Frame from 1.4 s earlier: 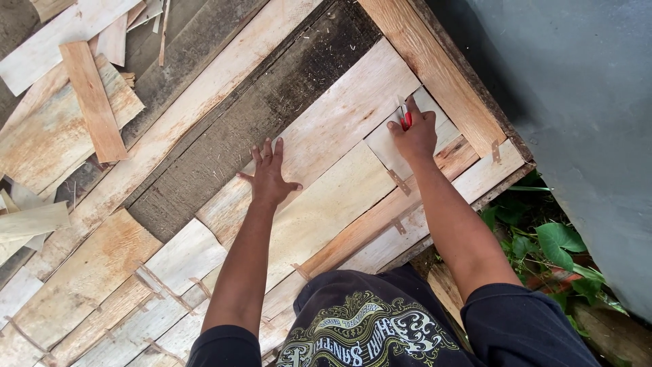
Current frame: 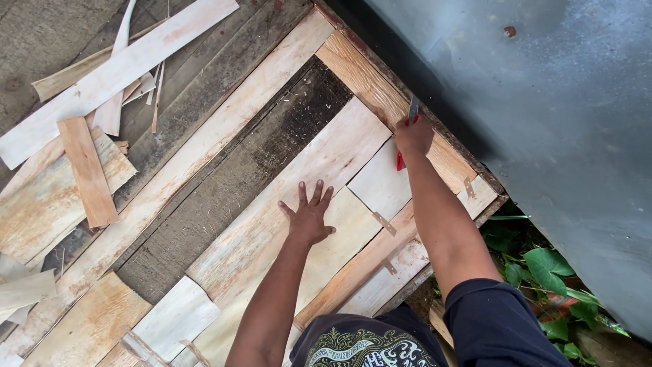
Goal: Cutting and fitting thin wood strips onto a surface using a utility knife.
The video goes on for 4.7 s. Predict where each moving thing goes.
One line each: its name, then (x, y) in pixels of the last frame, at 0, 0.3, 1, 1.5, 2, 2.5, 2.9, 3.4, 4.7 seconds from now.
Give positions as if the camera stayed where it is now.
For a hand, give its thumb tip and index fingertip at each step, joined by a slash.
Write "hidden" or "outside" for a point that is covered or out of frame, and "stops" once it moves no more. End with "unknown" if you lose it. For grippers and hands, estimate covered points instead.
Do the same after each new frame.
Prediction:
red utility knife: (407, 131) (426, 126) (369, 179) (370, 177) (370, 173) (372, 185) (376, 184) (366, 191) (253, 245)
wide pale pinkish wood veneer strip: (290, 200) (290, 200) (292, 193) (291, 196) (290, 197) (289, 200) (281, 207) (263, 221) (267, 218)
left hand: (334, 231)/(331, 190) (333, 230)/(331, 189) (285, 214)/(260, 185) (285, 217)/(261, 186) (286, 218)/(262, 185) (286, 216)/(261, 186) (260, 257)/(219, 243) (255, 262)/(222, 251) (219, 294)/(192, 287)
right hand: (400, 122)/(409, 126) (430, 107)/(436, 110) (355, 195)/(371, 184) (351, 192)/(371, 187) (350, 181)/(368, 185) (353, 178)/(372, 178) (355, 175)/(372, 176) (348, 180)/(362, 183) (253, 262)/(239, 232)

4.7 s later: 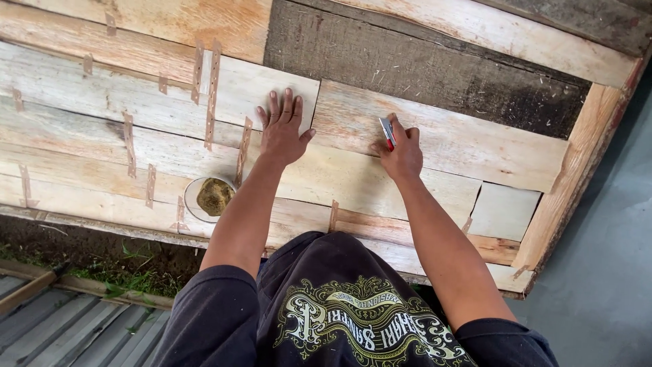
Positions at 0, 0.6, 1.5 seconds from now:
red utility knife: (389, 137) (393, 139) (442, 149)
left hand: (315, 131)/(299, 97) (315, 139)/(308, 103) (367, 143)/(318, 101)
right hand: (372, 146)/(393, 115) (377, 151)/(393, 117) (422, 157)/(450, 126)

